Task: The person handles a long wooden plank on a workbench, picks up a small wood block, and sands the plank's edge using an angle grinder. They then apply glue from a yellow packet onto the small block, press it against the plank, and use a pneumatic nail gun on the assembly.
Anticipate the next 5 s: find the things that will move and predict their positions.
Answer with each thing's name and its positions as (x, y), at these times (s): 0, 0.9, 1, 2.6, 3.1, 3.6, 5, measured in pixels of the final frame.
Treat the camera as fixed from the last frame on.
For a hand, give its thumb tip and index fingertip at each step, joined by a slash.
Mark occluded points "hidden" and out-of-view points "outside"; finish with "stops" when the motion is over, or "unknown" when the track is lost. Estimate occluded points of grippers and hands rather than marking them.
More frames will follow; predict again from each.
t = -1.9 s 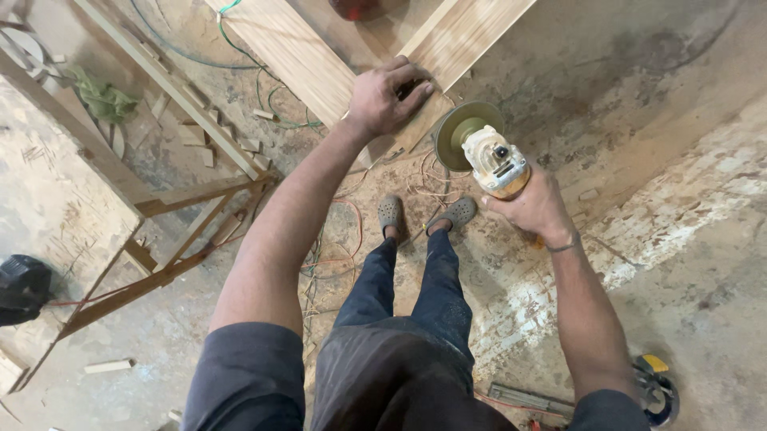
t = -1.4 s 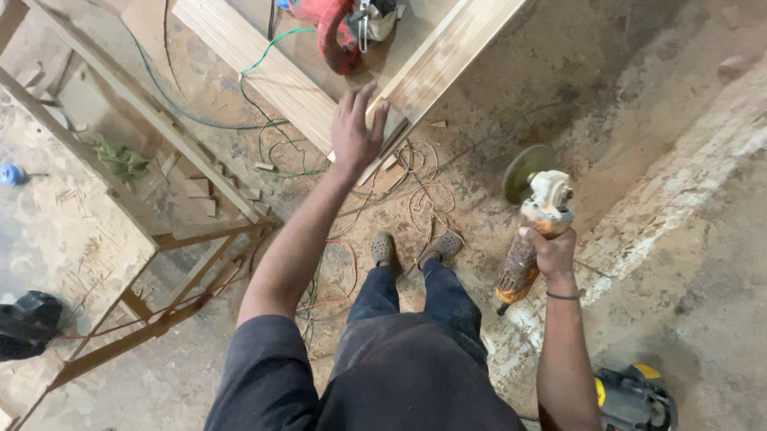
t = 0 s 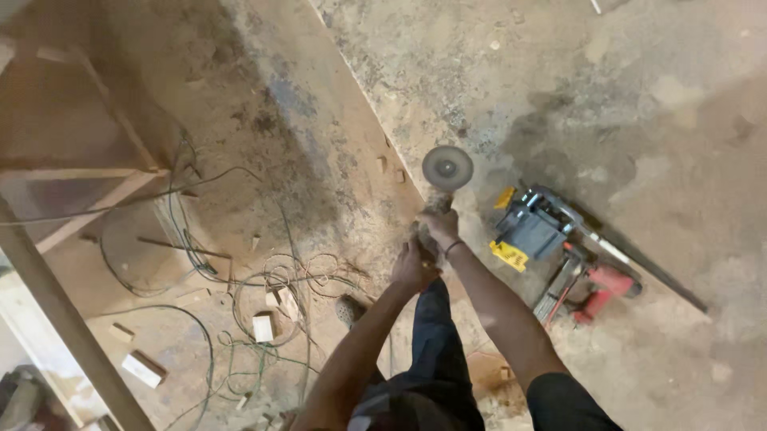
angle grinder: (440, 204) (476, 155) (472, 158) hidden hidden hidden hidden
left hand: (443, 267)/(414, 236) (360, 337)/(345, 330) (355, 345)/(338, 337) outside outside outside outside
right hand: (410, 203)/(418, 201) (442, 149)/(475, 150) (437, 156)/(468, 153) unknown

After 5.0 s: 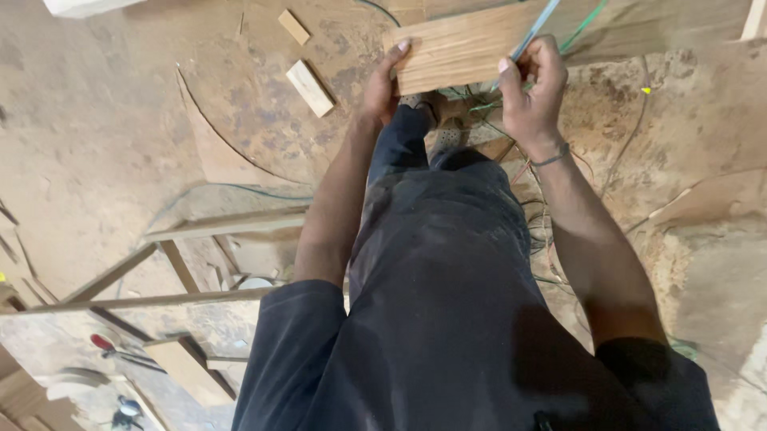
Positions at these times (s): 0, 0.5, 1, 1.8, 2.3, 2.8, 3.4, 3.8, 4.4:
small wood block: hidden hidden (403, 91) (401, 83) (405, 77) (404, 96) (383, 84) (387, 86) (394, 88)
green pencil: (529, 38) (585, 157) (469, 135) hidden hidden hidden hidden hidden hidden
left hand: (407, 34)/(418, 35) (415, 25)/(427, 20) (419, 30)/(447, 35) (403, 8)/(438, 36) (421, 15)/(430, 38) (421, 36)/(431, 29) (392, 43)/(403, 36) (396, 52)/(405, 45) (411, 61)/(419, 55)
right hand: (506, 44)/(518, 55) (564, 150)/(567, 156) (453, 99)/(454, 93) (443, 78)/(441, 66) (441, 81)/(442, 67) (433, 86)/(440, 82) (409, 99)/(411, 93) (414, 105)/(419, 98) (426, 105)/(431, 109)

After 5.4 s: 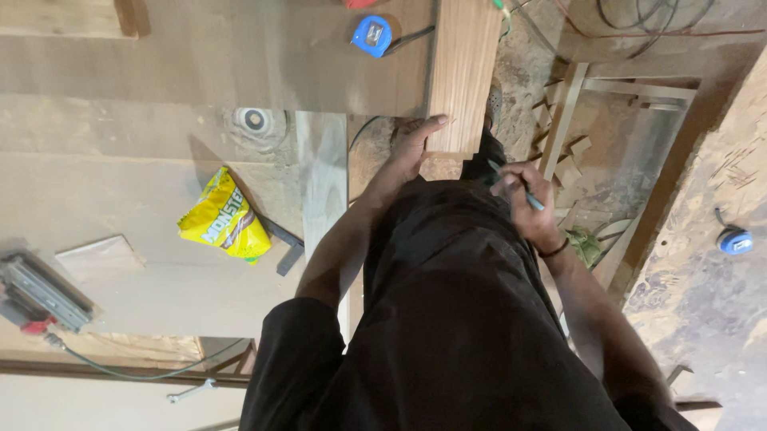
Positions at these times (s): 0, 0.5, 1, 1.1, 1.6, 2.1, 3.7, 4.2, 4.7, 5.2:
small wood block: (443, 156) (443, 155) (444, 154) (446, 154) (445, 156) (443, 157) (446, 88) (385, 97) (374, 98) (384, 108)
green pencil: (516, 186) (451, 172) (477, 176) (497, 175) (446, 179) (502, 160) hidden hidden hidden hidden
left hand: (445, 115)/(452, 115) (447, 115)/(453, 111) (447, 115)/(451, 110) (447, 114)/(452, 109) (444, 114)/(447, 109) (437, 116)/(443, 114) (426, 88)/(406, 66) (368, 97)/(348, 76) (351, 100)/(331, 80) (365, 112)/(348, 96)
right hand: (506, 172)/(500, 173) (437, 167)/(439, 157) (466, 170)/(467, 159) (484, 167)/(488, 160) (437, 173)/(434, 161) (481, 157)/(476, 149) unknown

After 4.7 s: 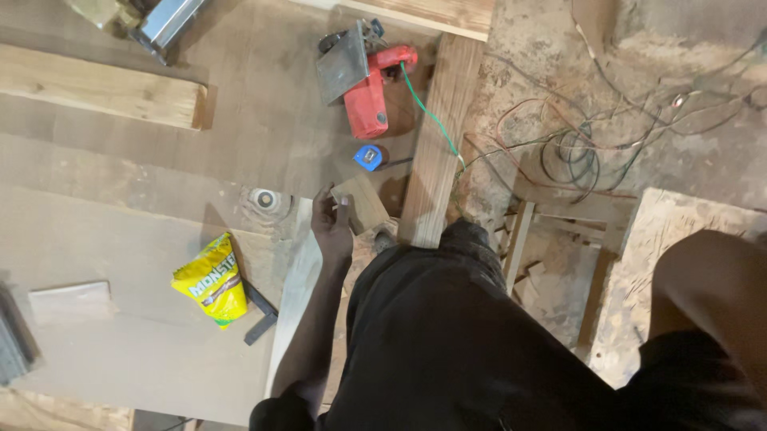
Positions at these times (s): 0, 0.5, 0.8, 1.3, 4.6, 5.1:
small wood block: (363, 204) (370, 212) (375, 238) (415, 214) (501, 158) (496, 155)
red circular saw: (363, 81) (363, 81) (363, 81) (350, 83) (532, 228) (530, 221)
left hand: (346, 202)/(334, 186) (355, 213)/(343, 199) (356, 237)/(351, 226) (411, 211)/(397, 204) (490, 150)/(492, 137) (487, 146)/(484, 131)

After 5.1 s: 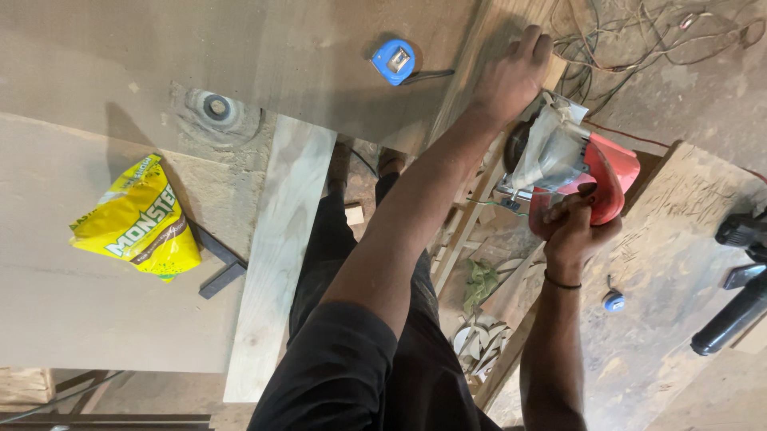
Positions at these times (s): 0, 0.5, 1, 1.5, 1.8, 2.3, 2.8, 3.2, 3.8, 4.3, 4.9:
small wood block: (552, 72) (553, 64) hidden hidden hidden (499, 69) (465, 82) (373, 250) (350, 276) (378, 241) (406, 180)
red circular saw: (569, 168) (572, 154) (578, 137) (586, 120) (598, 100) (653, 87) outside outside outside outside outside
left hand: (543, 54)/(548, 31) (539, 54)/(548, 28) (538, 56)/(549, 29) (537, 53)/(546, 32) (543, 52)/(550, 33) (511, 43)/(515, 15) (480, 107)/(448, 76) (389, 246)/(354, 253) (357, 267)/(346, 272) (396, 228)/(369, 242) (374, 177)/(390, 154)
right hand: (577, 199)/(583, 186) (585, 186)/(591, 174) (595, 166)/(599, 157) (609, 141)/(612, 132) (621, 115)/(618, 110) (673, 92)/(677, 77) outside outside outside outside (564, 14)/(560, 3)

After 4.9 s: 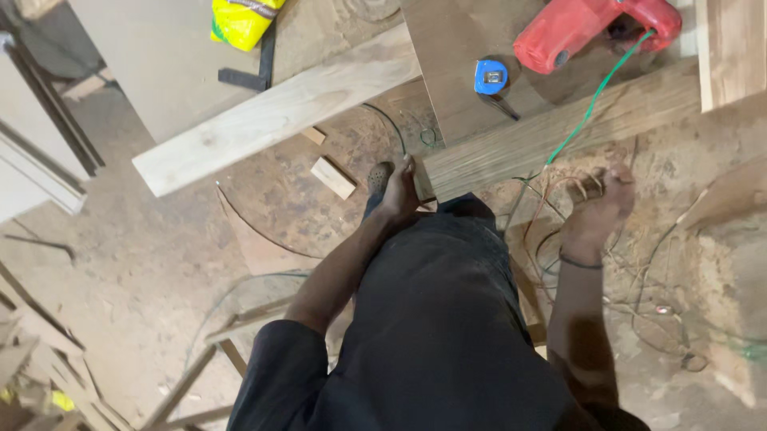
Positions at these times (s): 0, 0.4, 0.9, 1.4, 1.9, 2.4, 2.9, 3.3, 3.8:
small wood block: (422, 180) (407, 163) (260, 202) (251, 185) (194, 39) (240, 34) (245, 52) (214, 38) (220, 38)
yellow glue packet: (244, 18) (244, 18) (244, 18) (233, 1) (249, 31) (278, 60) (238, 49) (231, 53) (238, 49)
left hand: (407, 153)/(430, 155) (408, 154)/(418, 159) (253, 195)/(266, 193) (252, 181)/(261, 183) (208, 37)/(204, 25) (239, 31)/(253, 26) (216, 37)/(255, 38) (193, 27)/(223, 24) (199, 28)/(222, 22)
right hand: (614, 174)/(617, 168) (497, 224)/(502, 220) (320, 59)/(333, 19) (240, 5)/outside (250, 40)/(247, 7) (261, 62)/(264, 35) (217, 43)/(228, 27) (208, 50)/(213, 26) (214, 40)/(224, 24)

